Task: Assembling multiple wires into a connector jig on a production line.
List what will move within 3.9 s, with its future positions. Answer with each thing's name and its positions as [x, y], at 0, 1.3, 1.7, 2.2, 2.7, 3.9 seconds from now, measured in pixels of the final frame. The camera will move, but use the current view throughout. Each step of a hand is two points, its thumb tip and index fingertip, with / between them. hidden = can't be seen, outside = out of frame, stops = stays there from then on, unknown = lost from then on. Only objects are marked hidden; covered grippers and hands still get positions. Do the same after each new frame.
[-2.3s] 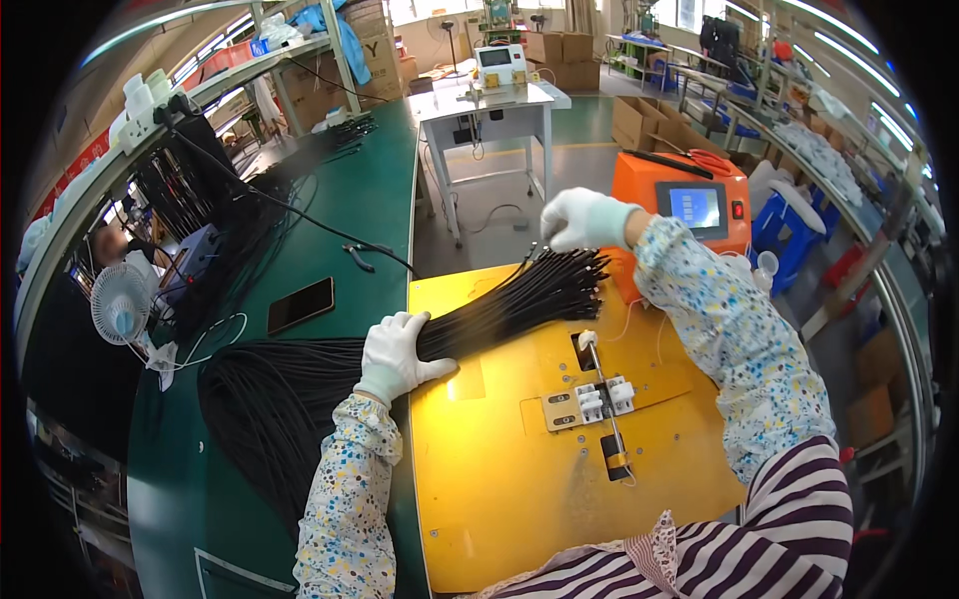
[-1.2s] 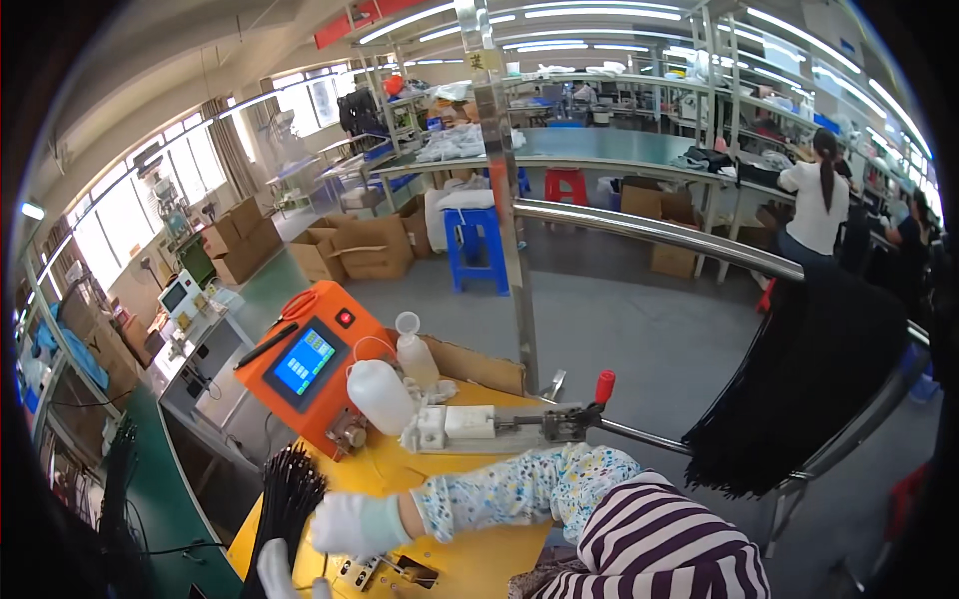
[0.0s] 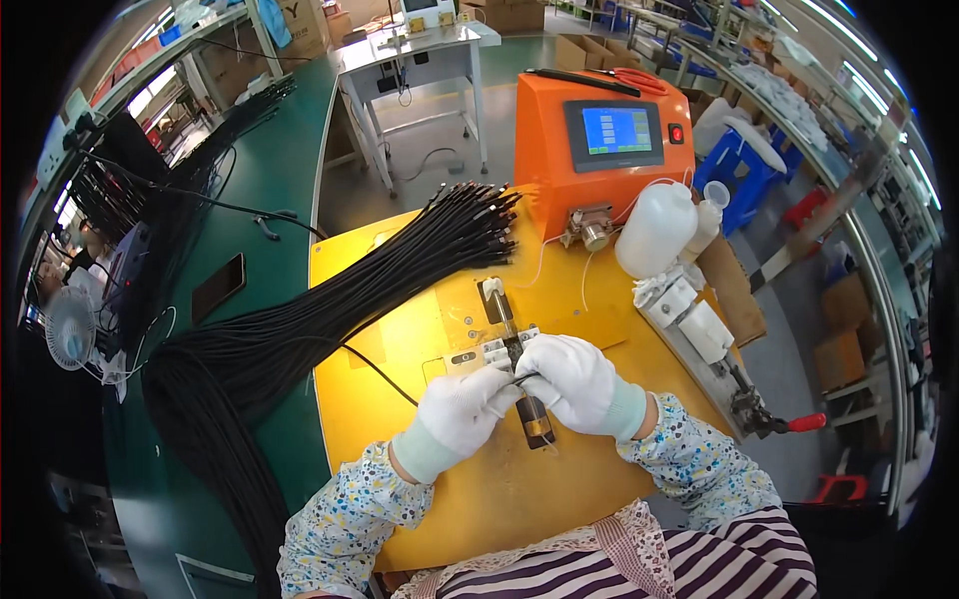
black cable with connector: [382, 374] [358, 404] [350, 400] [338, 393] [341, 378] [423, 509]
black cable with connector: hidden hidden hidden hidden [357, 296] [335, 438]
left hand: [516, 394]/[516, 377] [454, 389]/[462, 368] [445, 395]/[457, 374] [431, 407]/[449, 381] [420, 400]/[423, 381] [456, 392]/[458, 380]
right hand: [523, 387]/[526, 374] [494, 370]/[494, 363] [472, 322]/[470, 314] [418, 271]/[412, 261] [452, 269]/[428, 260] [486, 370]/[483, 370]

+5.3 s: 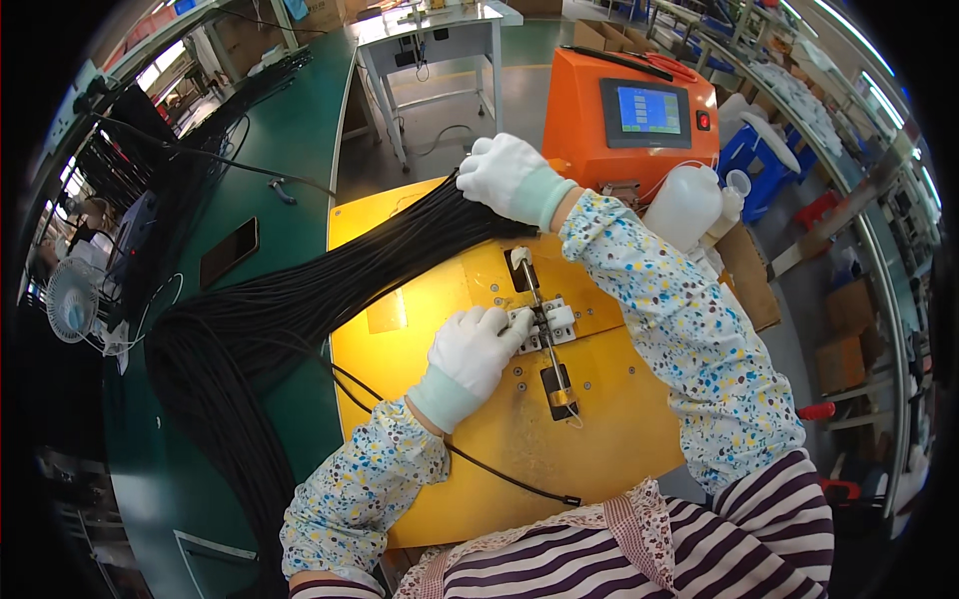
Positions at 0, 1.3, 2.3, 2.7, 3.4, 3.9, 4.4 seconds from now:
black cable with connector: [360, 385] [480, 438] stops
black cable with connector: [447, 183] [394, 311] [404, 331] [401, 340] [386, 348] [385, 341] [408, 333]
black cable with connector: hidden hidden hidden hidden [459, 226] [472, 253] [443, 293]
left hand: [501, 342]/[527, 315] [525, 324]/[515, 290] [531, 314]/[536, 300] [516, 337]/[540, 310] [503, 338]/[521, 316] [502, 336]/[509, 315] [549, 334]/[551, 315]
right hand: [476, 194]/[480, 190] [576, 304]/[567, 285] [577, 304]/[575, 296] [560, 254]/[562, 245] [537, 217]/[539, 207] [592, 260]/[594, 252] [569, 317]/[568, 310]

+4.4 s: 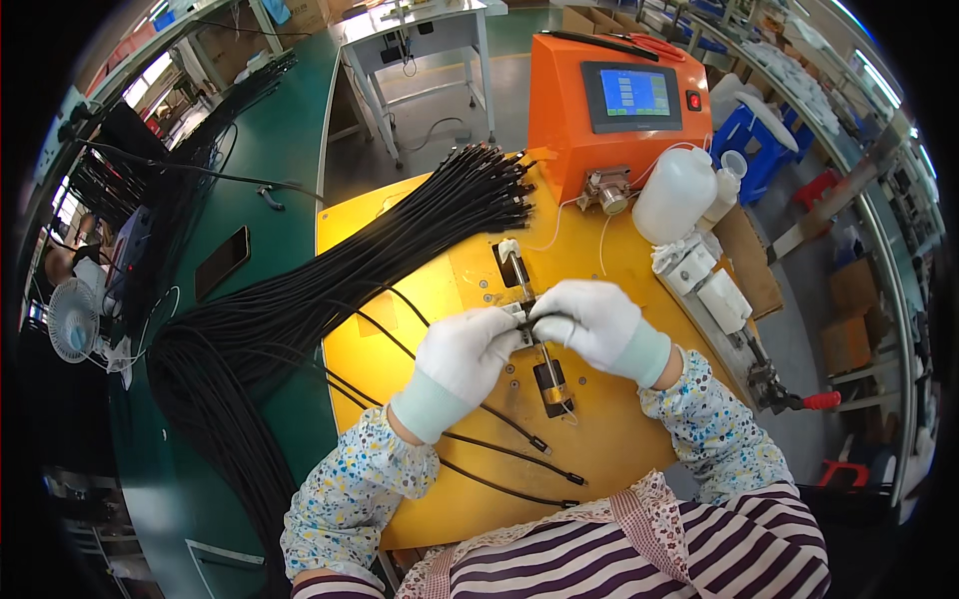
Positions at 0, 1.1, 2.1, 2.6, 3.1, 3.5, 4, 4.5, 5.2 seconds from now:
black cable with connector: [412, 305] [411, 308] [393, 328] stops
black cable with connector: hidden hidden [410, 317] [417, 319] [398, 321] [392, 311] [389, 333] stops
black cable with connector: hidden hidden hidden hidden [433, 171] [422, 219] [410, 282] [411, 297] [406, 299]
left hand: [519, 347]/[521, 327] [490, 352]/[516, 323] [513, 355]/[517, 329] [498, 347]/[516, 313] [483, 356]/[504, 318] [471, 351]/[484, 314] [499, 400]/[524, 366] [481, 347]/[500, 318] [476, 361]/[495, 326]
right hand: [540, 329]/[539, 321] [498, 220]/[497, 209] [546, 332]/[541, 327] [545, 306]/[551, 299] [462, 196]/[459, 191] [514, 186]/[497, 173] [544, 350]/[542, 335] [538, 318]/[542, 312] [441, 213]/[436, 199]

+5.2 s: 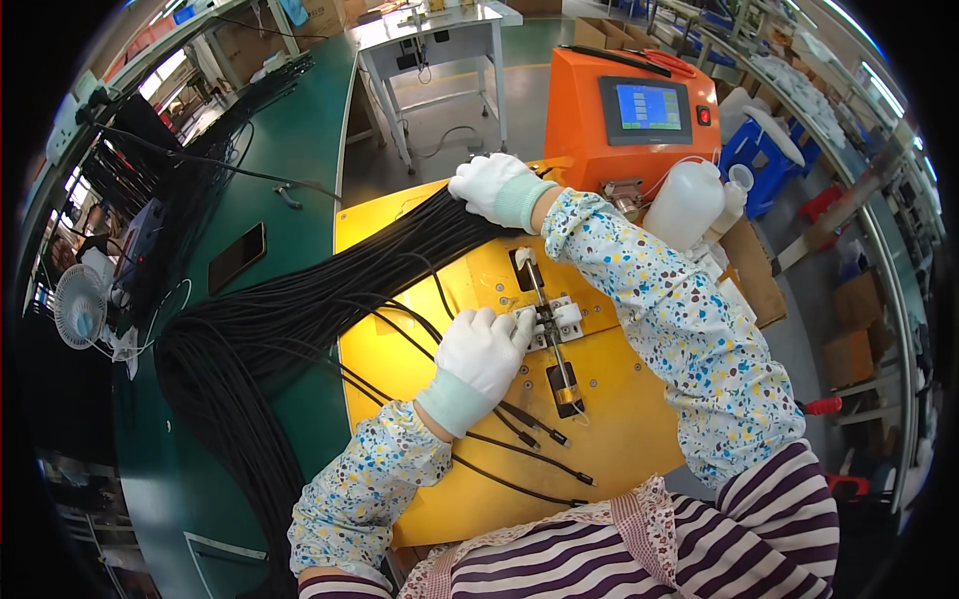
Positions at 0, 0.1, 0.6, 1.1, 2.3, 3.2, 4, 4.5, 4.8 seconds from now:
black cable with connector: hidden hidden [408, 197] [394, 343] [402, 350] [391, 352] [398, 357] stops
black cable with connector: hidden hidden hidden hidden hidden [448, 234] [424, 331] [420, 336] [416, 342]
left hand: [509, 346]/[527, 314] [507, 346]/[525, 314] [507, 337]/[508, 310] [533, 343]/[528, 311] [518, 339]/[542, 308] [501, 334]/[513, 306] [541, 330]/[541, 315] [521, 335]/[544, 306] [520, 341]/[545, 309]
right hand: [475, 211]/[470, 198] [461, 205]/[458, 195] [477, 156]/[468, 153] [559, 335]/[545, 317] [548, 252]/[550, 239] [526, 214]/[527, 206] [578, 313]/[576, 317] [574, 283]/[576, 275] [478, 213]/[472, 199]

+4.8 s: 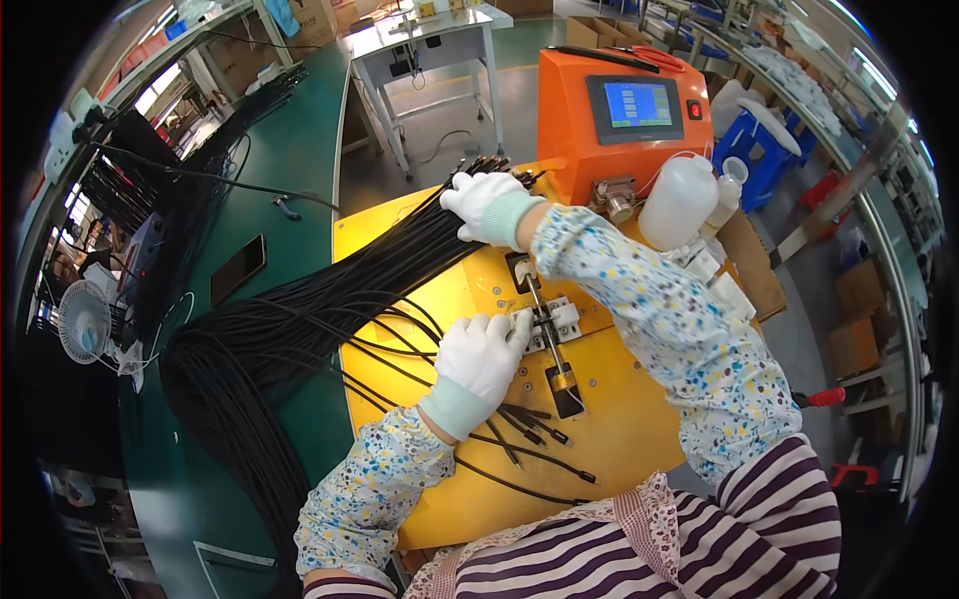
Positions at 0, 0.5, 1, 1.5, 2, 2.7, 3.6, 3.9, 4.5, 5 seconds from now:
black cable with connector: hidden [399, 225] [466, 257] [422, 340] [416, 349] [397, 367] hidden hidden hidden hidden
black cable with connector: hidden hidden hidden hidden hidden [423, 208] [440, 216] [413, 345] [425, 324] [431, 330]
left hand: [505, 345]/[527, 314] [490, 346]/[508, 315] [510, 366]/[527, 335] [539, 338]/[531, 327] [511, 342]/[533, 308] [499, 352]/[516, 319] [540, 414]/[543, 375] [530, 351]/[529, 307] [532, 334]/[534, 324] [514, 343]/[537, 312]
right hand: [462, 222]/[455, 209] [439, 194]/[428, 186] [553, 275]/[553, 264] [567, 324]/[566, 321] [549, 272]/[549, 262] [455, 227]/[455, 217] [512, 192]/[510, 192] [557, 341]/[544, 325] [571, 323]/[567, 320] [558, 283]/[561, 275]

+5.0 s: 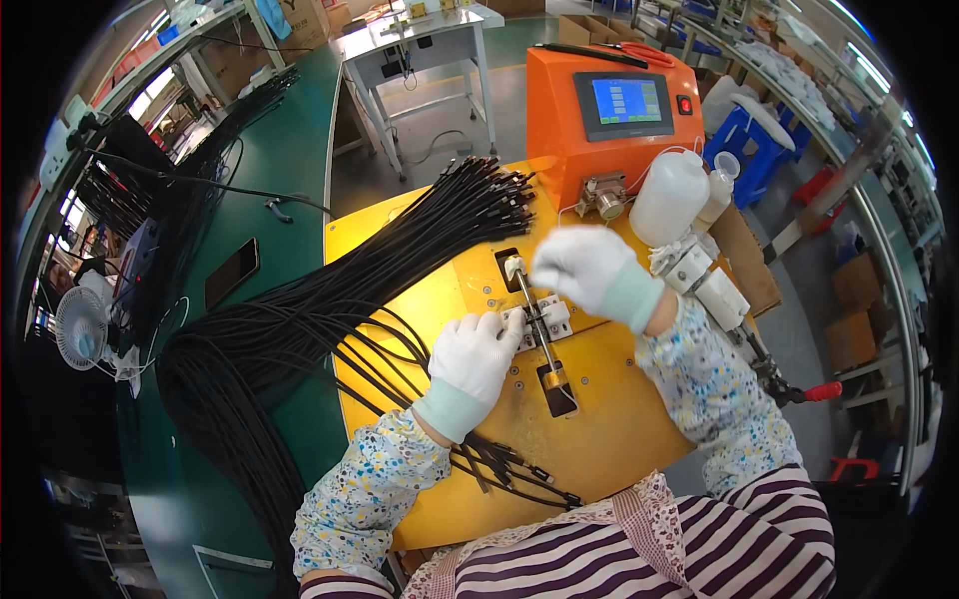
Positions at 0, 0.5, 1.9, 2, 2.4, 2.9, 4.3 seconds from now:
black cable with connector: hidden [423, 196] [415, 338] [413, 341] [407, 340] [406, 337] [413, 329]
black cable with connector: hidden hidden hidden hidden hidden [404, 219] [415, 322]
left hand: [494, 345]/[516, 313] [493, 346]/[509, 314] [507, 336]/[523, 309] [503, 340]/[523, 312] [499, 343]/[521, 313] [497, 340]/[512, 312] [518, 328]/[517, 317]
right hand: [536, 283]/[539, 276] [457, 216]/[456, 211] [557, 310]/[556, 303] [556, 312]/[557, 306] [463, 224]/[455, 206] [447, 196]/[440, 190] [553, 306]/[548, 306]

